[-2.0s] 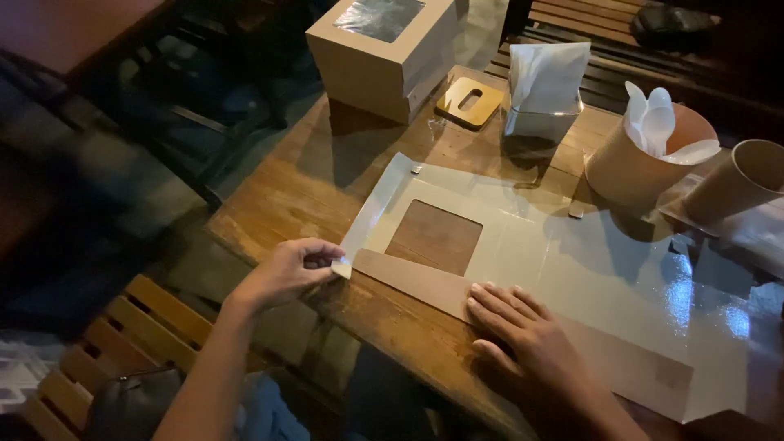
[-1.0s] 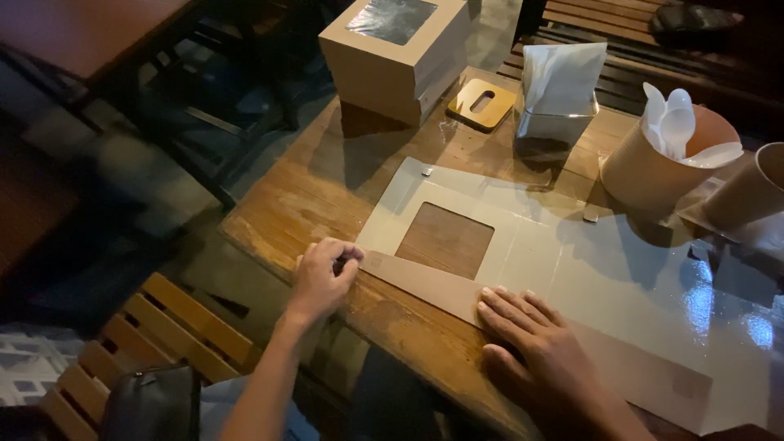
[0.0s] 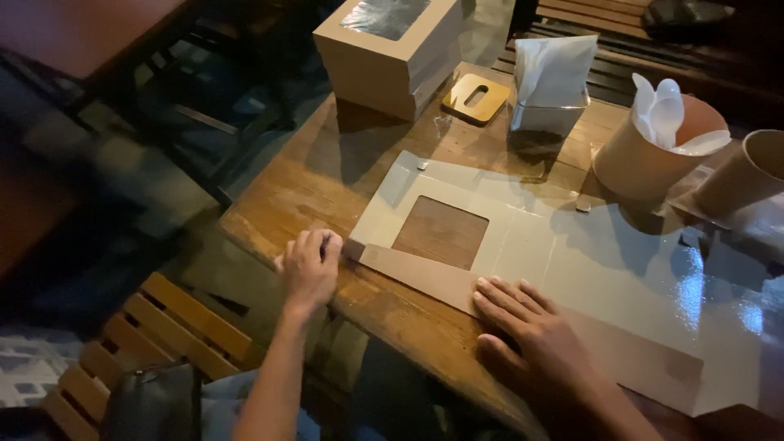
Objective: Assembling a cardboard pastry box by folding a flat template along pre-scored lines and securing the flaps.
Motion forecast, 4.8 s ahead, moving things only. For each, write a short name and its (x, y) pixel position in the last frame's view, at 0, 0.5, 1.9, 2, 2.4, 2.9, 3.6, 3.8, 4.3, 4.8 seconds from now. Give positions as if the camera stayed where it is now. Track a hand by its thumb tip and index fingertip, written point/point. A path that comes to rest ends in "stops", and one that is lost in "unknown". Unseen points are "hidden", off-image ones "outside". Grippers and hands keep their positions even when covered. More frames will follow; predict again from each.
flat cardboard box template with window: (554, 269) (552, 269) (558, 274) (558, 273) (557, 271) (549, 269) (519, 287) (508, 285) (496, 288) (499, 290)
left hand: (335, 240)/(335, 249) (371, 262)/(340, 243) (347, 249)/(342, 246) (344, 248)/(343, 247) (359, 251)/(342, 247) (328, 231)/(334, 232) (517, 342)/(508, 338) (593, 407)/(600, 365) outside/(657, 403) outside/(670, 414)
right hand: (481, 337)/(472, 292) (480, 337)/(471, 291) (482, 342)/(475, 294) (483, 340)/(476, 293) (485, 343)/(474, 297) (759, 416)/outside (655, 415)/(651, 384) (654, 417)/(650, 377) (680, 304)/(699, 278) (680, 298)/(693, 283)

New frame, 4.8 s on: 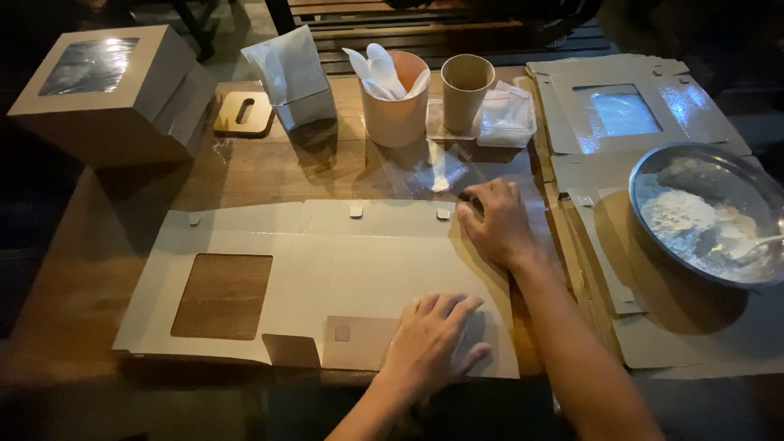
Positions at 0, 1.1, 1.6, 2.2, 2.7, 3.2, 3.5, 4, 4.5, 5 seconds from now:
left hand: (488, 348)/(479, 299) (499, 324)/(468, 262) (498, 320)/(467, 259) (495, 317)/(469, 261) (491, 316)/(466, 261) stops
right hand: (461, 207)/(466, 192) (492, 253)/(484, 236) (476, 253)/(463, 237) (500, 250)/(501, 238) (482, 250)/(480, 237) (469, 253)/(457, 239) (473, 253)/(458, 238) (489, 242)/(485, 240) (494, 243)/(490, 236) (494, 241)/(491, 235)

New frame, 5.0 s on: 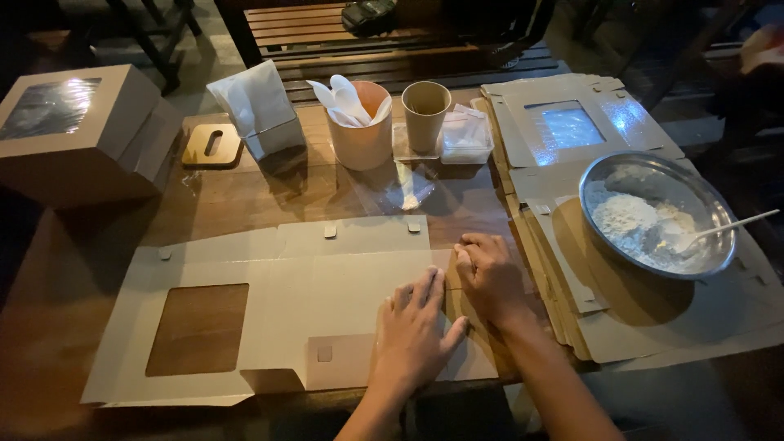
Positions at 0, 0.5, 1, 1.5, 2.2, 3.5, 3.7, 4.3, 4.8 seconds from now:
left hand: (466, 319)/(439, 271) (465, 319)/(439, 270) (463, 319)/(441, 273) (463, 317)/(437, 271) (442, 294)/(428, 270) (385, 303)/(384, 288) (387, 305)/(387, 295) (379, 309)/(379, 295) (378, 314)/(377, 318)
right hand: (464, 252)/(461, 246) (449, 262)/(441, 252) (453, 261)/(453, 252) (451, 259)/(447, 247) (467, 249)/(471, 255) (437, 268)/(429, 251) (434, 268)/(424, 251) (370, 261)/(353, 263) (334, 265)/(318, 268)

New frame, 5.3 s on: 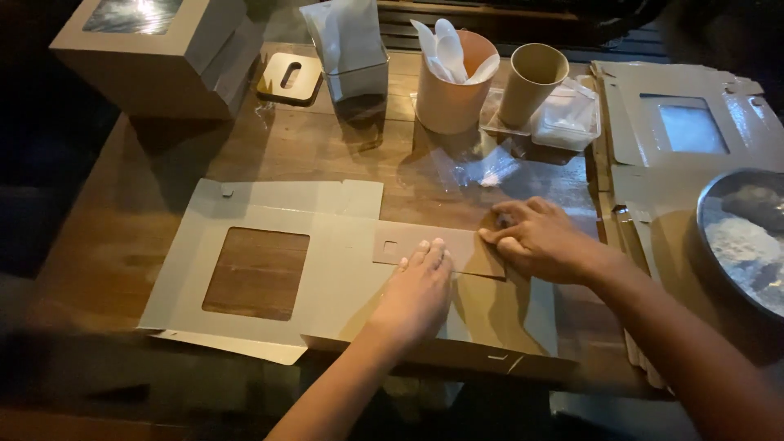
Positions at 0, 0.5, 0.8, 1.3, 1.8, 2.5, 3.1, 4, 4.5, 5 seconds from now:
flat cardboard box template with window: (361, 272) (369, 277) (409, 291) (411, 278) (409, 279) (405, 285) stops
left hand: (440, 289)/(445, 258) (465, 293)/(457, 259) (483, 299)/(473, 288) (414, 242)/(407, 187) (407, 239)/(409, 225) (410, 288)/(422, 253) (408, 291)/(410, 274) (395, 260)/(402, 254) (389, 246)/(369, 184) (379, 254)/(371, 229)
right hand: (501, 243)/(491, 251) (508, 266)/(499, 242) (547, 247)/(534, 229) (541, 283)/(521, 236) (521, 283)/(518, 236) (448, 265)/(440, 230) (393, 251)/(383, 227) (429, 245)/(415, 231) (428, 256)/(411, 225) (428, 256)/(410, 227)

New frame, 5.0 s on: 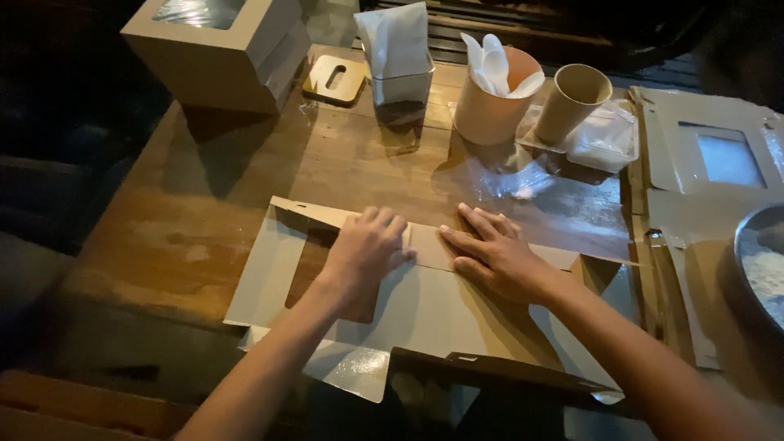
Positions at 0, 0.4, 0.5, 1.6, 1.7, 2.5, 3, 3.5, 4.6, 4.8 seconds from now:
flat cardboard box template with window: (429, 292) (422, 296) (422, 297) (403, 297) (404, 297) (420, 304) (416, 301) stops
left hand: (406, 255)/(401, 229) (405, 271)/(402, 243) (408, 272)/(402, 242) (380, 269)/(383, 272) (379, 267)/(382, 271) (402, 273)/(388, 235) (363, 250)/(341, 223) (310, 226)/(277, 201) (284, 199)/(262, 197) (272, 193)/(260, 193)
right hand: (456, 260)/(439, 231) (433, 258)/(418, 231) (417, 249)/(403, 226) (311, 217)/(297, 212) (306, 217)/(292, 211) (388, 230)/(396, 241) (385, 250)/(394, 238) (387, 256)/(388, 223) stops

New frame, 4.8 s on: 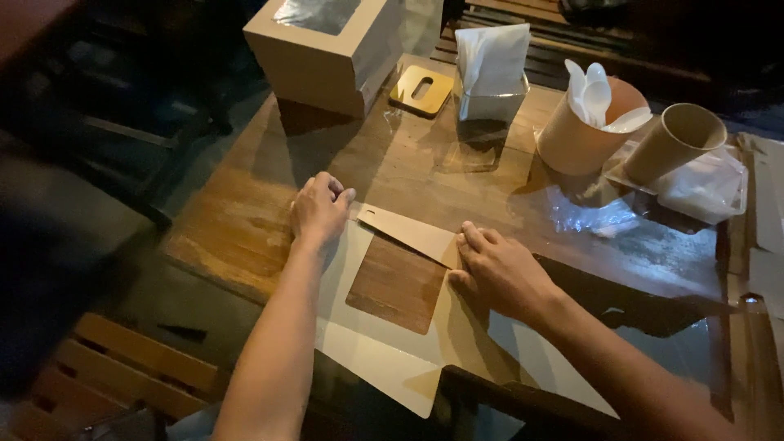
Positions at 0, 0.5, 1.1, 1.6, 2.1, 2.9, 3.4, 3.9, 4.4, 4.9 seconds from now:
flat cardboard box template with window: (475, 318) (480, 321) (485, 317) (478, 313) (485, 316) (481, 300) (505, 304) (487, 301) stops
left hand: (350, 194)/(339, 192) (369, 197)/(345, 196) (383, 199)/(347, 194) (352, 192)/(338, 199) (333, 247)/(306, 222) (364, 339)/(347, 391) (606, 439)/(594, 421) outside/(591, 426) (579, 414)/(594, 385) (599, 417)/(605, 409)
right hand: (454, 275)/(459, 239) (452, 271)/(457, 239) (453, 275)/(459, 240) (503, 280)/(497, 235) (681, 322)/(663, 305) (672, 306)/(675, 297) outside/(688, 425) outside outside (632, 429)/(677, 381)

